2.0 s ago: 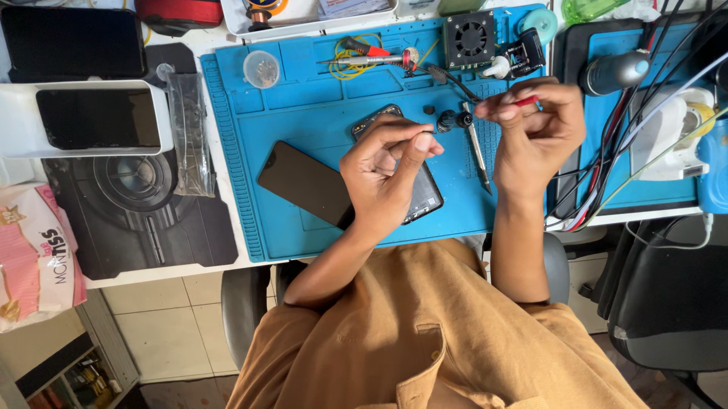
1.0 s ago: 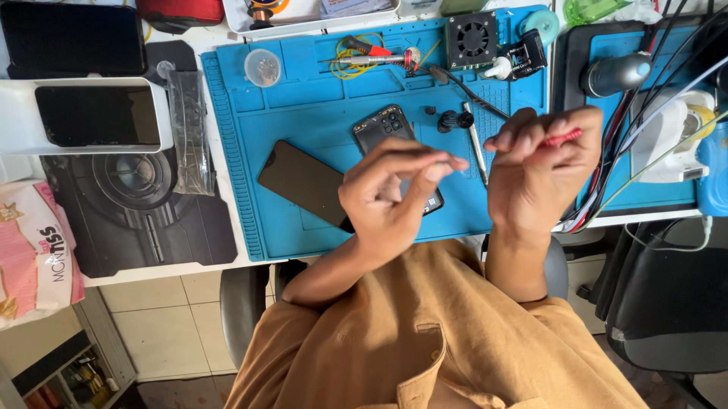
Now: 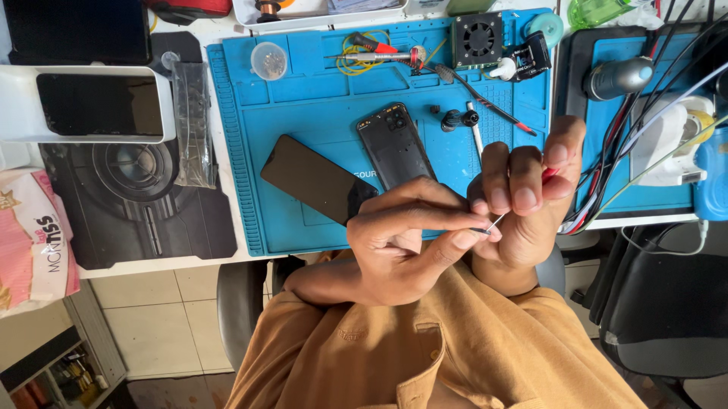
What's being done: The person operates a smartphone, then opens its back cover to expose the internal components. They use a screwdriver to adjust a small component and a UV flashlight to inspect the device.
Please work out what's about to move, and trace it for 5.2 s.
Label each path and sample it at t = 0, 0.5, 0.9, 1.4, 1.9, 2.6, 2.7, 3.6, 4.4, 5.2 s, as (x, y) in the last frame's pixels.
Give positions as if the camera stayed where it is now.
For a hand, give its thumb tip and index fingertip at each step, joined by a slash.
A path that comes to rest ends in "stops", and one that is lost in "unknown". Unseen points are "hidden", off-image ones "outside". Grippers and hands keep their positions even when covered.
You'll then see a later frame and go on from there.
small red screwdriver: (532, 187) (534, 188) (532, 188) (530, 188) (533, 189) (532, 185) (532, 185) (528, 177) (571, 146) (499, 156)
tiny black phone component: (480, 231) (482, 231) (482, 230) (480, 231) (482, 232) (483, 231) (483, 231) (486, 231) (474, 216) (408, 143)
left hand: (473, 230)/(476, 216) (475, 229)/(479, 215) (475, 228)/(480, 214) (474, 230)/(478, 216) (475, 231)/(480, 218) (477, 230)/(481, 216) (476, 229)/(481, 216) (479, 234)/(480, 218) (468, 219)/(468, 205) (402, 153)/(404, 138)
right hand: (564, 192)/(549, 172) (558, 192)/(549, 173) (557, 191)/(545, 176) (556, 192)/(546, 172) (556, 189)/(546, 180) (557, 187)/(545, 176) (556, 189)/(546, 170) (566, 174)/(533, 163) (594, 154)/(579, 139) (500, 163)/(505, 133)

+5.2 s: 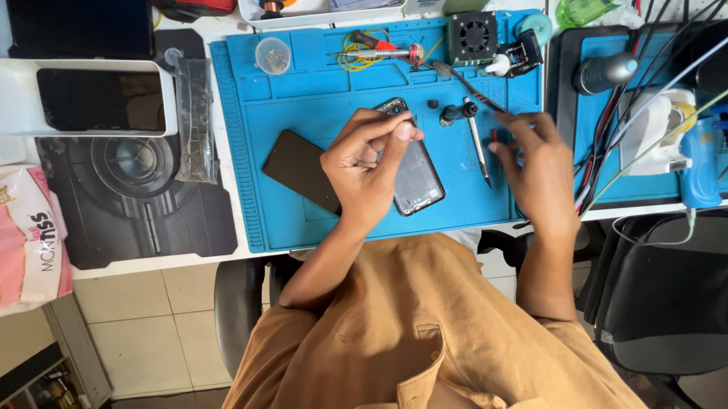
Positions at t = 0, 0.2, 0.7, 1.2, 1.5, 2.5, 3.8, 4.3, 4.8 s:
silver dome-shaped UV flashlight: (605, 73) (605, 73) (605, 73) (605, 73) (587, 57) (568, 145) (532, 139) (526, 138) (525, 137)
tiny black phone component: (411, 119) (408, 123) (407, 133) (406, 143) (466, 140) (526, 181) (481, 157) stops
left hand: (405, 130)/(407, 115) (404, 134)/(406, 119) (404, 142)/(406, 127) (400, 150)/(402, 137) (463, 149)/(465, 135) (514, 185)/(516, 174) (495, 175)/(493, 163) (488, 173)/(485, 163) (490, 170)/(482, 162)
right hand: (496, 147)/(499, 117) (516, 113)/(527, 97) (530, 88)/(540, 81) (627, 70)/(658, 61) (558, 69)/(619, 60) (635, 160)/(637, 100) (595, 139)/(588, 83) (585, 137)/(581, 86) (582, 133)/(576, 72)

